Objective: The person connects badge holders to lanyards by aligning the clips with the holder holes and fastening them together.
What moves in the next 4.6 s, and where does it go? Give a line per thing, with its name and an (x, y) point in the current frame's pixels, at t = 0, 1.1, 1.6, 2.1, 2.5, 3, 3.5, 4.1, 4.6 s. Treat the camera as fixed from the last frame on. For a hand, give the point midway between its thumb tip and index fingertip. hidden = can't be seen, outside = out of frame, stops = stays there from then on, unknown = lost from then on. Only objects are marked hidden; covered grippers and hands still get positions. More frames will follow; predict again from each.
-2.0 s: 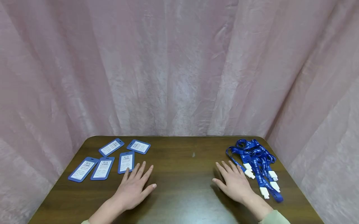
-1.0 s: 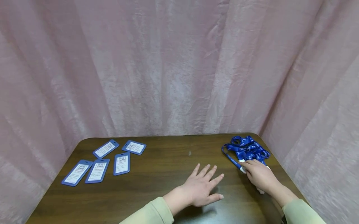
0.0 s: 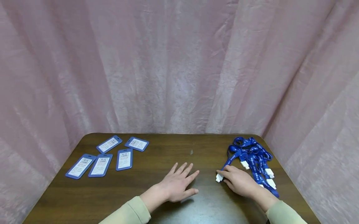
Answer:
blue lanyard with white clip: (234, 156) (229, 156) (240, 132) (268, 151) (253, 179) (249, 183) (247, 184) stops
blue badge holder with white card: (125, 159) (125, 159) (125, 159) (125, 159) (125, 159) (125, 159) (126, 157) (126, 157) (139, 165)
right hand: (218, 175) (197, 167) (255, 103) (264, 103) (205, 177) (191, 178) (185, 176) stops

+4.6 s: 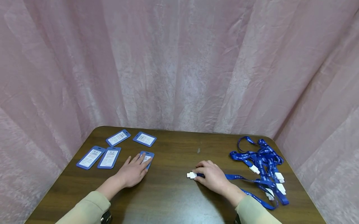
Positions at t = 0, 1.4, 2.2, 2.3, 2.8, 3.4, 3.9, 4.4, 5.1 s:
blue lanyard with white clip: (255, 188) (260, 182) (258, 182) (258, 182) (257, 182) (257, 182) stops
blue badge holder with white card: (145, 161) (163, 178) (165, 178) (166, 178) (171, 178) (174, 178) stops
left hand: (149, 163) (160, 176) (160, 176) (160, 176) (165, 176) (167, 176) (170, 177) stops
right hand: (192, 175) (201, 175) (204, 176) (203, 176) (202, 177) (200, 177) (198, 178) stops

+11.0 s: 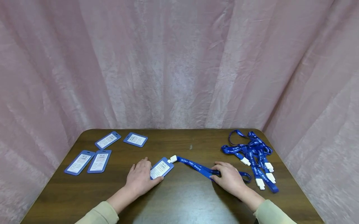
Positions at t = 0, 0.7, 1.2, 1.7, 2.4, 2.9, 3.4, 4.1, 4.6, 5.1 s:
blue lanyard with white clip: (210, 172) (208, 173) (203, 172) (204, 173) (209, 159) (213, 151) (215, 146) (216, 147) (214, 147) (216, 152)
blue badge holder with white card: (161, 169) (161, 172) (170, 171) (174, 170) (189, 157) (197, 148) (200, 144) (203, 146) stops
left hand: (155, 174) (149, 186) (165, 190) (166, 189) (185, 173) (193, 161) (198, 157) (201, 159) stops
right hand: (209, 173) (215, 184) (205, 189) (210, 194) (207, 177) (210, 165) (211, 161) (210, 164) (208, 164) (215, 165)

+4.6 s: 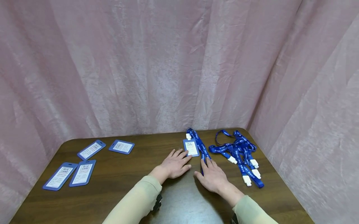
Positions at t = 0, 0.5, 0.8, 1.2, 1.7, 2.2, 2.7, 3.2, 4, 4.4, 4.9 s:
blue lanyard with white clip: (239, 159) (239, 159) (239, 159) (239, 159) (238, 159) (240, 158) (239, 153) (251, 146) (253, 188) (249, 189) (245, 188)
right hand: (196, 165) (203, 166) (216, 166) (238, 170) (243, 176) (235, 178) (239, 159) (271, 126) (208, 191) (200, 192) (191, 189)

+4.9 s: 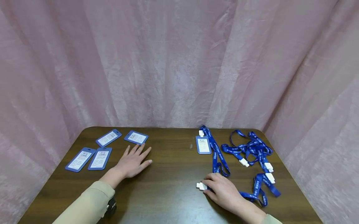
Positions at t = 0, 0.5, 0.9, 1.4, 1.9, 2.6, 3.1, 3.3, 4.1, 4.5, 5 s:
blue lanyard with white clip: (257, 192) (249, 187) (247, 185) stops
blue badge holder with white card: (136, 138) (136, 138) (137, 138) (137, 139) (141, 147) (146, 154) (150, 156) (150, 156) (152, 160) (153, 164) (154, 167)
left hand: (150, 154) (145, 148) unknown
right hand: (200, 186) (190, 175) (189, 168) stops

